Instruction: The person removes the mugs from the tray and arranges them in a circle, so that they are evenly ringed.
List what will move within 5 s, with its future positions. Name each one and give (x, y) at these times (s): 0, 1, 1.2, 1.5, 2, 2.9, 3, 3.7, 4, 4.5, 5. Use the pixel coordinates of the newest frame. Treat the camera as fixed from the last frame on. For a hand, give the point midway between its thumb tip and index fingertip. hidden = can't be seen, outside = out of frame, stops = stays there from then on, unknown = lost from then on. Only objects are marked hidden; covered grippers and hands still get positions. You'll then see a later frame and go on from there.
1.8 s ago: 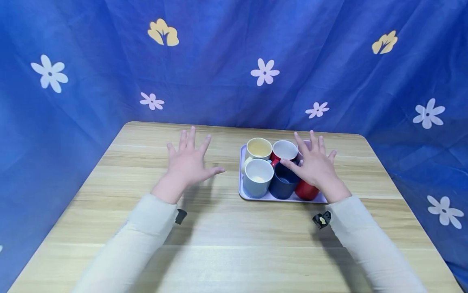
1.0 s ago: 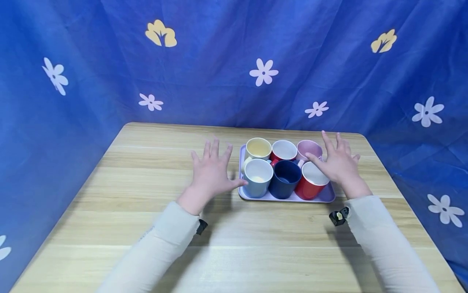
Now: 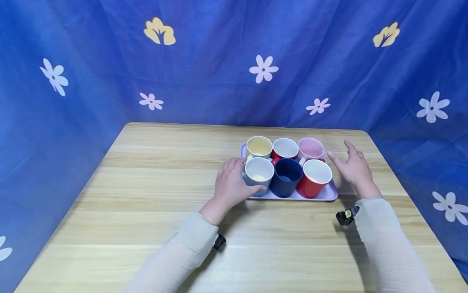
light blue mug: (259, 176) (259, 176) (259, 176) (259, 176) (259, 175) (250, 156) (246, 152) (215, 144) (208, 146) (198, 143) (193, 138)
left hand: (243, 174) (246, 174) (246, 174) (246, 173) (245, 172) (236, 151) (231, 147) (201, 138) (193, 140) (183, 138) (178, 132)
right hand: (328, 145) (324, 166) (323, 170) (321, 173) stops

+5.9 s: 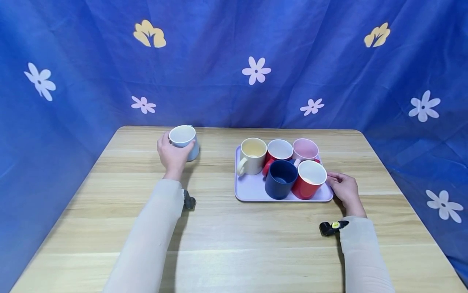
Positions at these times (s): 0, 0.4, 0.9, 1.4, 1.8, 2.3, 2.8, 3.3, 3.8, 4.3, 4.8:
left hand: (169, 137) (169, 138) (166, 137) (172, 141) (192, 146) (221, 155) (248, 167) (263, 173) (270, 175) stops

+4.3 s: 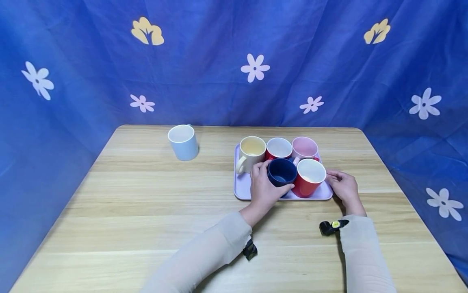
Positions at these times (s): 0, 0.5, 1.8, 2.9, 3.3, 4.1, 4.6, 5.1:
navy blue mug: (282, 177) (280, 176) (249, 143) (172, 131) (153, 131) (144, 146) (152, 151) (155, 153)
left hand: (270, 172) (269, 172) (238, 138) (157, 122) (138, 122) (127, 138) (135, 143) (138, 146)

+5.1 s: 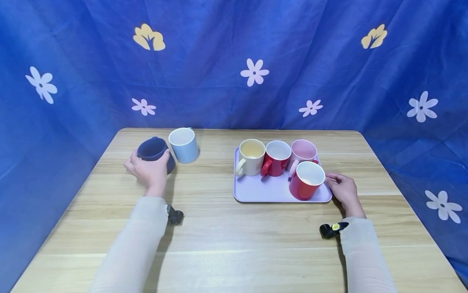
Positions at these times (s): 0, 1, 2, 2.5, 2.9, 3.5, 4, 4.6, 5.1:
left hand: (139, 149) (142, 149) (182, 128) (227, 132) (252, 141) (284, 163) (295, 174) (298, 176) (299, 175)

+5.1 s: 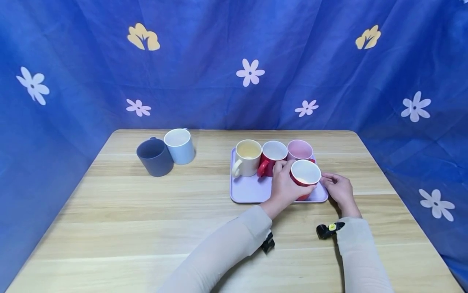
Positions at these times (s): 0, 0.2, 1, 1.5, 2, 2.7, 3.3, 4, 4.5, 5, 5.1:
red mug with white interior: (304, 179) (306, 177) (287, 153) (255, 141) (224, 139) (208, 152) (204, 155) (201, 153) stops
left hand: (296, 175) (297, 173) (278, 148) (244, 135) (212, 132) (196, 147) (193, 150) (188, 147) stops

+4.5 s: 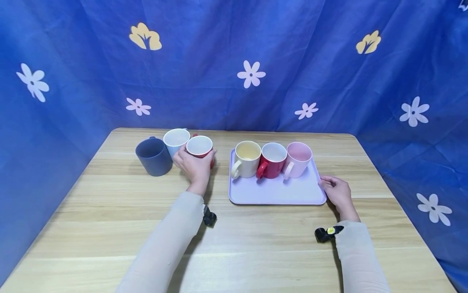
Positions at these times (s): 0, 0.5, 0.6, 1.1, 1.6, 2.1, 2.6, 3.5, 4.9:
pale yellow mug: (247, 159) (247, 159) (247, 159) (247, 159) (247, 159) (247, 159) (247, 158) (244, 165) (201, 181)
left hand: (188, 147) (187, 147) (189, 148) (208, 155) (218, 161) (225, 167) (225, 168) (218, 169) (170, 187)

